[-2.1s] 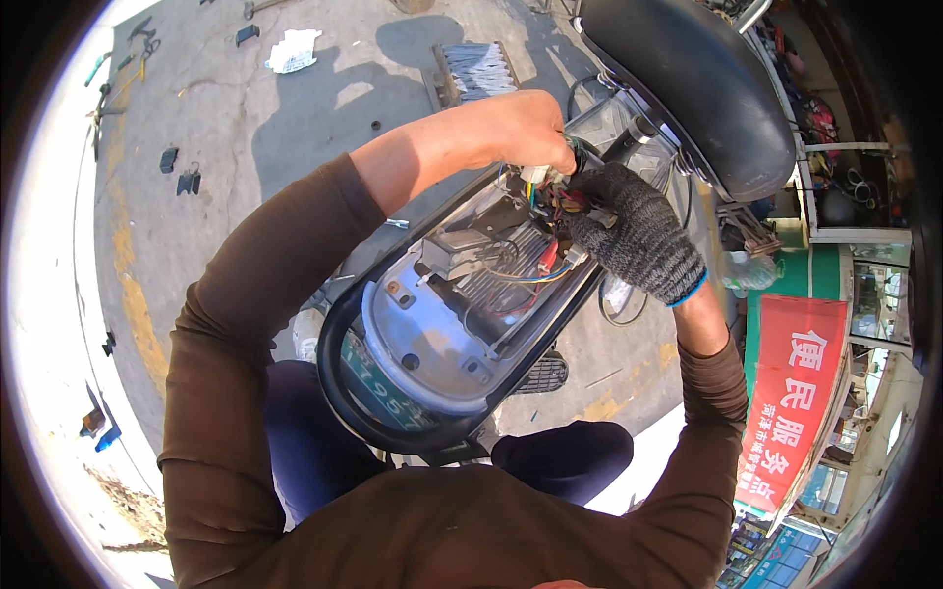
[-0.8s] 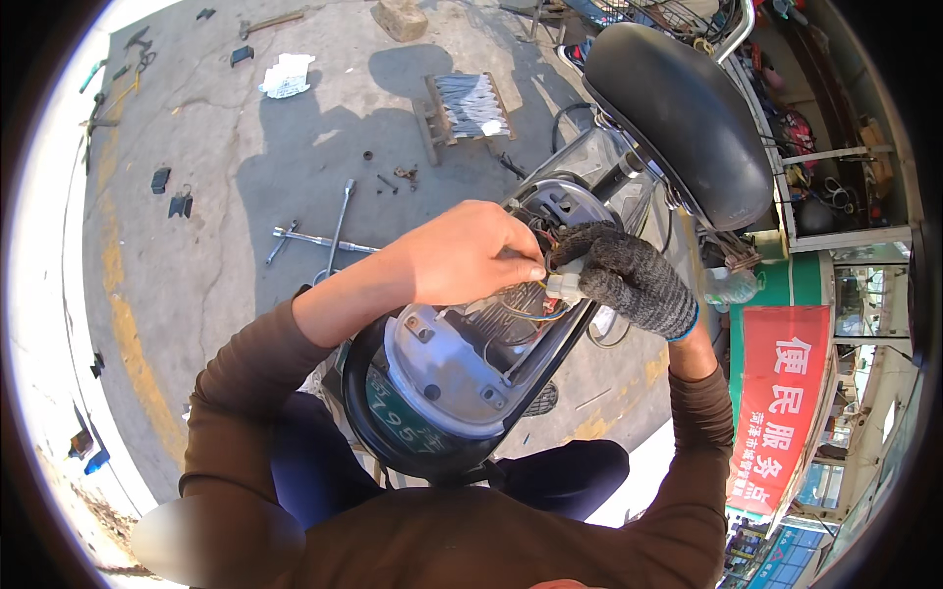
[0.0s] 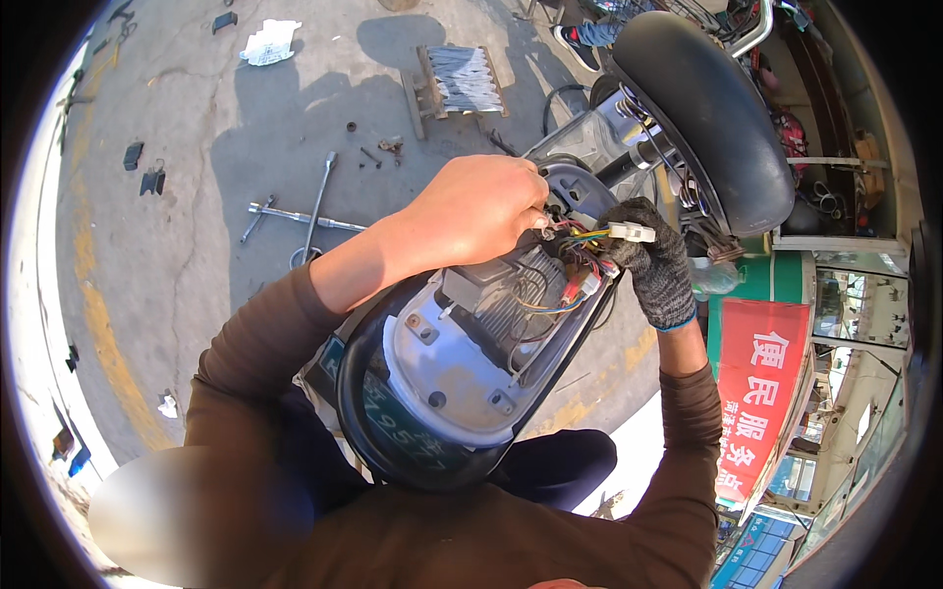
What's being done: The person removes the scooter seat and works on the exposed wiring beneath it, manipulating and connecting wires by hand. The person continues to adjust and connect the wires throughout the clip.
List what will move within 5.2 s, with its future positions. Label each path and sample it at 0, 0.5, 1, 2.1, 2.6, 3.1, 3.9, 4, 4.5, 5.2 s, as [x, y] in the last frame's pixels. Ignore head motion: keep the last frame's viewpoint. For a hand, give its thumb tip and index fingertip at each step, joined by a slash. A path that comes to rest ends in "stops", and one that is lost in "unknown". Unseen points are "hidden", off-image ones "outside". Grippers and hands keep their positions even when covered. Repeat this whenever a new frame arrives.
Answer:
wire bundle with white connectors: [586, 239] [590, 239] [612, 246] [587, 245] [545, 240] [514, 244] [498, 202] [504, 209] [466, 201] [490, 223]
left hand: [536, 222]/[526, 214] [537, 204]/[528, 196] [589, 161]/[572, 158] [553, 222]/[582, 201] [523, 216]/[558, 215] [548, 232]/[531, 194] [494, 171]/[513, 166] [500, 183]/[522, 177] [487, 176]/[467, 157] [533, 226]/[492, 205]
right hand: [609, 259]/[610, 220] [619, 250]/[614, 216] [645, 257]/[641, 215] [624, 257]/[626, 218] [625, 238]/[619, 213] [552, 333]/[541, 291] [533, 346]/[531, 314] [531, 346]/[529, 317] [614, 295]/[612, 273] [524, 208]/[515, 181]

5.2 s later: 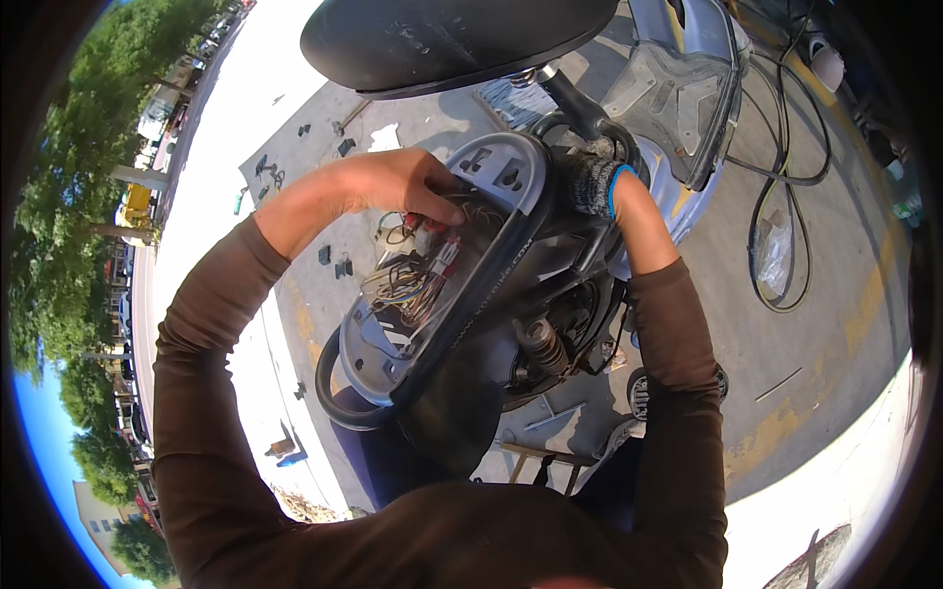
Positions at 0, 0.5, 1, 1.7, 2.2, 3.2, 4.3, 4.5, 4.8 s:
wire bundle with white connectors: [427, 233] [441, 226] [439, 198] [430, 206] [417, 211] [454, 189] [432, 190] [425, 194] [448, 193]
thin metal wire: hidden hidden hidden [384, 217] hidden hidden hidden hidden [435, 223]
left hand: [460, 217]/[450, 214] [438, 212]/[440, 205] [442, 176]/[451, 176] [400, 174]/[412, 194] [430, 253]/[436, 160] [510, 140]/[510, 138] [502, 123]/[511, 127] [475, 124]/[493, 144] [415, 166]/[435, 170]
right hand: [549, 190]/[536, 170] [536, 192]/[530, 176] [545, 189]/[535, 172] [556, 186]/[544, 168] [558, 181]/[545, 166] [573, 172]/[559, 159] [462, 202]/[463, 90] [489, 185]/[489, 85] [525, 213]/[531, 137]

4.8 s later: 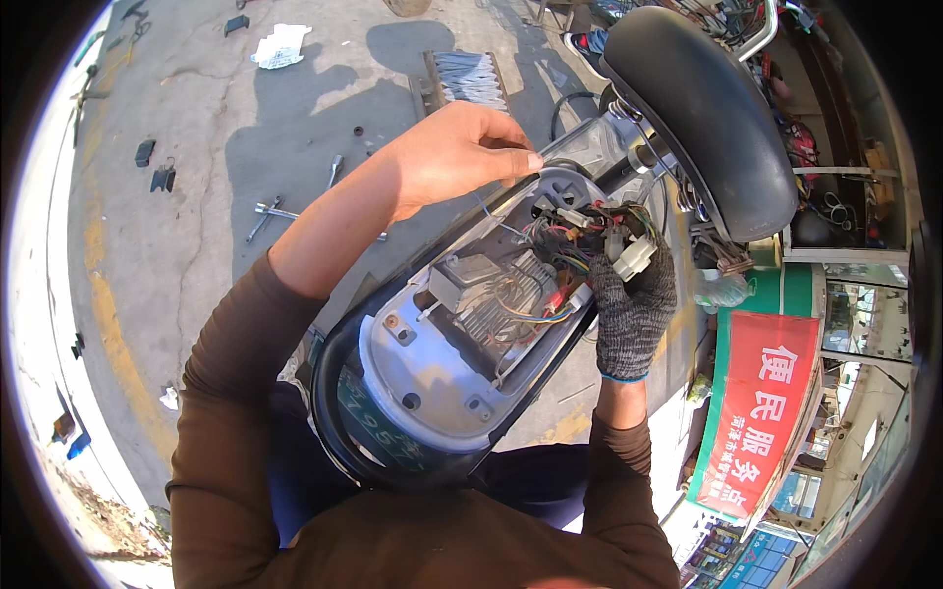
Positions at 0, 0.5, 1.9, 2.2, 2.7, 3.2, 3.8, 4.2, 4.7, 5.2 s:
wire bundle with white connectors: [601, 236] [607, 245] [562, 224] stops
left hand: [539, 162]/[526, 168] [553, 249]/[566, 210] [504, 173]/[502, 154] [425, 328]/[444, 255] [400, 453]/[408, 439] [365, 394]/[366, 385] [352, 392]/[358, 387] [344, 399]/[353, 383] [354, 396]/[355, 387] [355, 402]/[357, 389]
right hand: [590, 261]/[632, 216] [607, 272]/[638, 243] [606, 340]/[614, 318] [568, 392]/[565, 379] [404, 409]/[401, 402] [394, 412]/[392, 406] [389, 417]/[390, 409] [390, 417]/[386, 406] [388, 417]/[388, 410] [410, 357]/[410, 346]

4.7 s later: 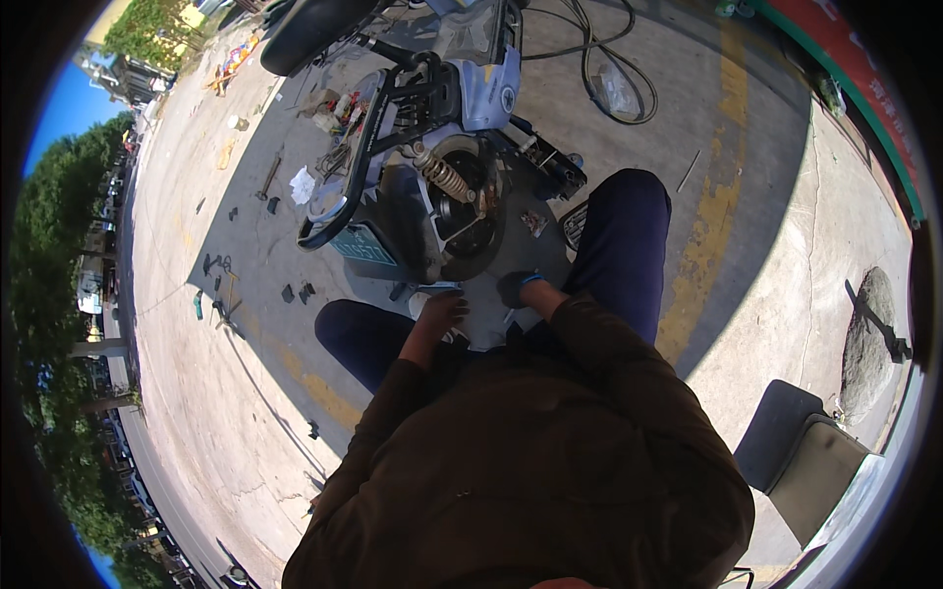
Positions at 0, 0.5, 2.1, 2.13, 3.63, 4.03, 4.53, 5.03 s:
left hand: [455, 295]/[462, 292] [459, 298]/[464, 292] [447, 324]/[454, 321] [448, 319]/[456, 315] [469, 291]/[481, 288] [335, 214]/[351, 201] [307, 157]/[316, 162] [282, 166]/[297, 162]
right hand: [507, 300]/[510, 298] [493, 246]/[493, 242] [487, 240]/[484, 230] [490, 232]/[487, 225] [514, 223]/[518, 217] [484, 156]/[482, 150] [415, 110]/[406, 103] [380, 101]/[372, 95]

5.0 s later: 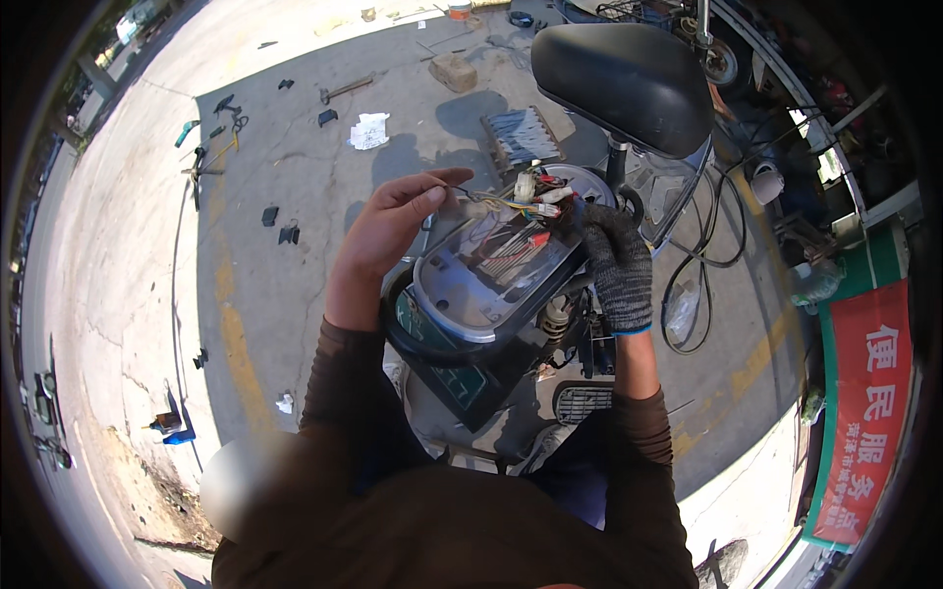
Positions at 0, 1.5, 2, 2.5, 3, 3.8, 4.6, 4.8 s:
small grey electrical box: [477, 233] [621, 276] [653, 294] [665, 324] [642, 330] [596, 303] stops
thin metal wire: [464, 191] [485, 226] [488, 207] [490, 225] [484, 218] [486, 223] [482, 220] [489, 226]
left hand: [441, 190]/[458, 201] [466, 230]/[471, 219] [469, 210]/[468, 207] [470, 225]/[480, 217] [460, 212]/[464, 212] [459, 214]/[465, 213] [463, 218]/[468, 215] [467, 225]/[470, 222]
right hand: [590, 230]/[587, 211] [647, 234]/[631, 217] [629, 256]/[624, 238] [635, 251]/[633, 225] [630, 261]/[627, 233] [623, 257]/[619, 232] [653, 238]/[649, 228] [651, 229]/[651, 214]

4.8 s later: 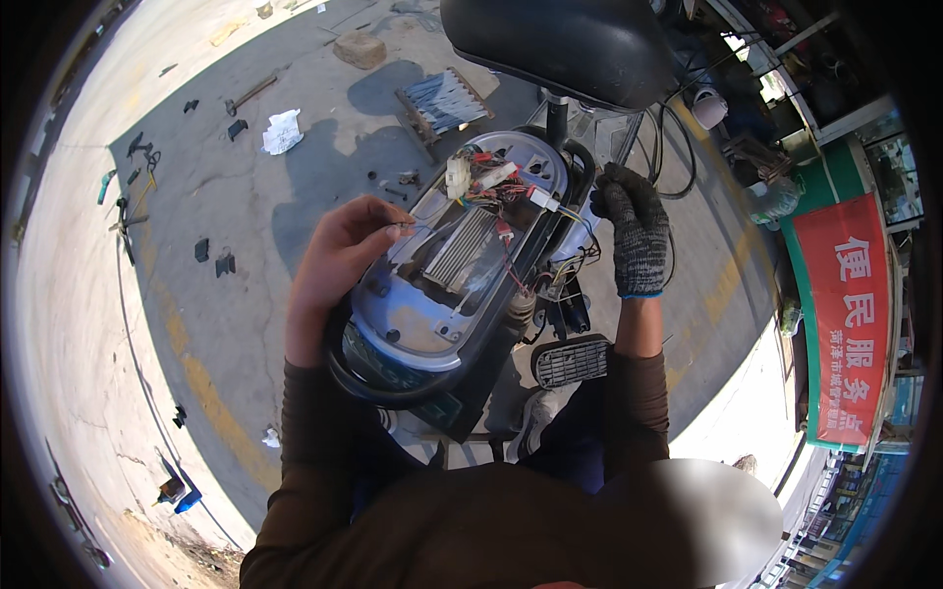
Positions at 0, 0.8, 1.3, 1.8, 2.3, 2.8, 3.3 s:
wire bundle with white connectors: [480, 178] [488, 167] [517, 183] [528, 178] [482, 190] [472, 189] [515, 187]
left hand: [399, 230]/[402, 225] [409, 241]/[417, 234] [419, 243]/[426, 231] [422, 237]/[420, 229] [418, 235]/[418, 230] [417, 232]/[418, 229] [398, 214]/[401, 213]
right hand: [608, 188]/[606, 171] [483, 178]/[496, 133] [551, 190]/[557, 158] [581, 166]/[569, 141] [514, 179]/[490, 159] [516, 198]/[493, 187] [560, 185]/[548, 179]

